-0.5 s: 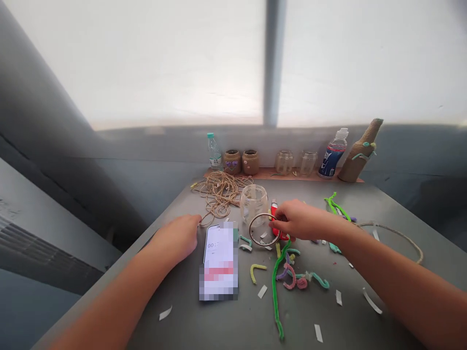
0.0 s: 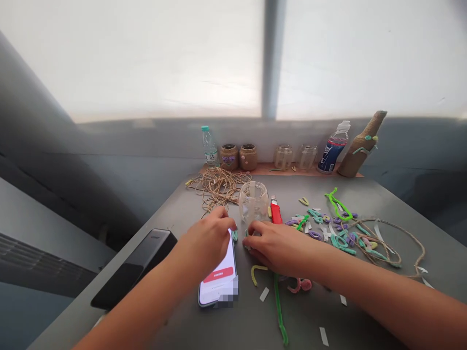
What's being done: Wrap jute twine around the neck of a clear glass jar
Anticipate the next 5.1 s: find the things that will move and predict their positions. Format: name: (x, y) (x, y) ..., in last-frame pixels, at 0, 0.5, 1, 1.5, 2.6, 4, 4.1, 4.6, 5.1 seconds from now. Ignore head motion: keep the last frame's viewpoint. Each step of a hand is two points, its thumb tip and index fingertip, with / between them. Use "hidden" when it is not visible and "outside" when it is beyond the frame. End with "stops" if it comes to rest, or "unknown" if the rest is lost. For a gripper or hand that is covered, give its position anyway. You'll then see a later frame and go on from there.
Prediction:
tangled jute twine: (220, 187) (220, 187) (220, 187) (220, 187) (220, 187) (235, 188) (236, 187) (214, 178) hidden
long dark green pipe cleaner: (278, 297) (278, 297) (278, 297) (278, 297) (294, 236) (342, 267) stops
bunch of pastel pipe cleaner scraps: (300, 285) (300, 285) (300, 285) (300, 285) (286, 255) (337, 256) stops
small teal pipe cleaner piece: (235, 234) (239, 231) (243, 229) (256, 230) hidden hidden hidden hidden hidden
left hand: (224, 229)/(231, 234) (235, 230)/(237, 240) (240, 237)/(241, 238) (254, 231)/(253, 238) (265, 271)/(273, 283) (236, 160)/(240, 165) (219, 140)/(225, 148) (251, 185)/(250, 185) unknown
right hand: (254, 251)/(254, 254) (262, 240)/(252, 243) (263, 242)/(257, 245) (260, 236)/(262, 237) (277, 305)/(273, 312) (284, 210)/(271, 200) (269, 205)/(259, 193) (260, 201)/(256, 204) (259, 201)/(254, 204)

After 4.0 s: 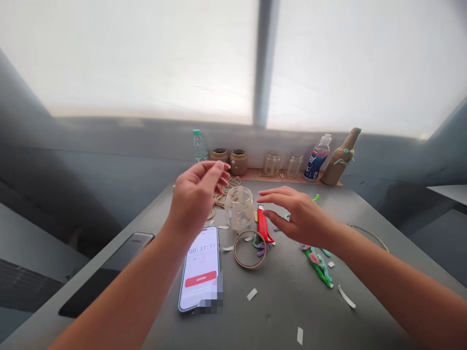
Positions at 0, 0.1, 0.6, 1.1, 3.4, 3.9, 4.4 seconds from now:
tangled jute twine: (223, 193) (223, 191) (203, 181) hidden (204, 186) stops
left hand: (223, 166)/(227, 171) (208, 147)/(214, 154) (237, 190)/(237, 190) unknown
right hand: (267, 214)/(256, 205) (254, 209)/(244, 198) (245, 205)/(241, 208) (244, 206)/(240, 208) (242, 208)/(238, 210) (244, 209)/(234, 197) (246, 213)/(241, 218)

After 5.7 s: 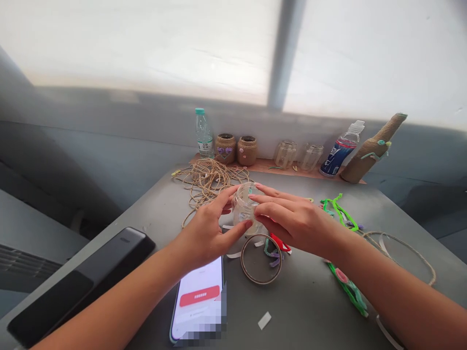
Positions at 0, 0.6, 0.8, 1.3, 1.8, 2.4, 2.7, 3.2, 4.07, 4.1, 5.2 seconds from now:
clear glass jar: (247, 209) (247, 208) (248, 208) (247, 209) (249, 208) (250, 208) (254, 209) (257, 211) stops
tangled jute twine: (209, 179) (209, 179) (209, 179) (209, 179) (209, 179) (209, 179) (209, 179) (209, 179) (213, 177) (212, 176) (217, 185)
left hand: (253, 222)/(244, 188) (253, 223)/(245, 189) (253, 222)/(246, 189) (253, 222)/(245, 188) (254, 220)/(241, 188) (254, 221)/(245, 189) (256, 224)/(249, 190) (262, 220)/(253, 192) (239, 203)/(245, 202) (236, 199)/(242, 203) (211, 146)/(207, 138)
right hand: (262, 218)/(258, 221) (265, 219)/(256, 221) (264, 217)/(257, 220) (263, 222)/(259, 225) (260, 224)/(259, 231) (270, 210)/(264, 211) (274, 199)/(266, 198) (274, 190)/(269, 193) (290, 201)/(278, 197) (289, 198)/(276, 194) (271, 218)/(265, 187)

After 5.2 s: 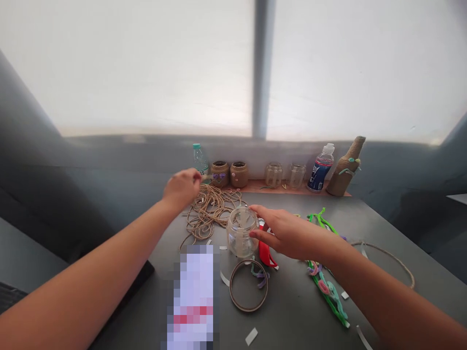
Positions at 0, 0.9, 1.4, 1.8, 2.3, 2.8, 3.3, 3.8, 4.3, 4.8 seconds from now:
left hand: (205, 176)/(202, 170) (225, 225)/(225, 227) (236, 239)/(237, 240) (234, 236)/(235, 237) (234, 234)/(233, 235) (232, 233)/(229, 233) (231, 232)/(227, 233) (230, 233)/(229, 233) (230, 237)/(228, 233) (231, 238)/(235, 233)
right hand: (252, 235)/(249, 209) (254, 215)/(240, 204) (247, 228)/(240, 226) (241, 235)/(236, 231) (239, 236)/(236, 232) (241, 232)/(236, 230) (241, 233)/(235, 234) (245, 234)/(236, 224) (244, 235)/(241, 239) (239, 237)/(236, 236)

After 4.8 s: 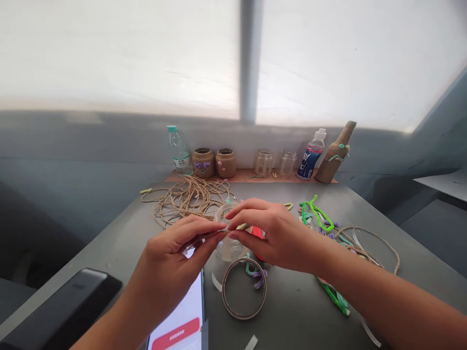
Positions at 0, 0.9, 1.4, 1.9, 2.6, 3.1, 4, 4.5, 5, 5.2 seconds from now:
clear glass jar: (232, 235) (232, 235) (232, 235) (232, 235) (232, 235) (232, 235) (235, 235) (239, 230) (251, 244) (255, 244)
tangled jute twine: (187, 198) (186, 197) (185, 197) (185, 197) (185, 198) (185, 198) (182, 200) (178, 195) (184, 198) (187, 196)
left hand: (222, 238)/(227, 232) (217, 235)/(224, 227) (214, 232)/(213, 230) (218, 237)/(218, 236) (216, 237)/(216, 238) (219, 234)/(216, 233) (220, 233)/(218, 235) (210, 223)/(204, 229) (221, 231)/(214, 241) (220, 234)/(213, 241)
right hand: (232, 237)/(228, 235) (243, 243)/(232, 235) (237, 238)/(234, 236) (237, 235)/(231, 238) (236, 236)/(234, 240) (237, 240)/(234, 224) (230, 266)/(242, 218) (243, 257)/(242, 207) (259, 292)/(257, 219) (255, 292)/(259, 219)

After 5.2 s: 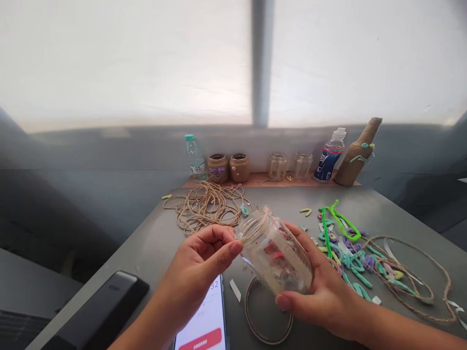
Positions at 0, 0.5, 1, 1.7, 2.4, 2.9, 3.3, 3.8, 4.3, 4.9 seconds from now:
clear glass jar: (275, 255) (276, 265) (275, 264) (278, 256) (276, 262) (278, 268) (280, 267) (275, 262) (281, 257) (283, 258)
tangled jute twine: (207, 205) (206, 207) (204, 208) (204, 210) (203, 209) (203, 210) stops
left hand: (240, 244)/(233, 250) (241, 248)/(229, 258) (240, 244)/(241, 232) (241, 254)/(234, 262) (239, 254)/(233, 263) (240, 255)/(227, 273) (241, 259)/(227, 283) (240, 256)/(222, 279) (237, 249)/(229, 266) (242, 253)/(234, 272)
right hand: (279, 308)/(278, 227) (300, 303)/(272, 236) (306, 298)/(272, 236) (300, 277)/(276, 235) (304, 280)/(274, 240) (318, 292)/(267, 250) (311, 275)/(269, 238) (305, 258)/(271, 236) (313, 264)/(273, 239) (311, 249)/(275, 244)

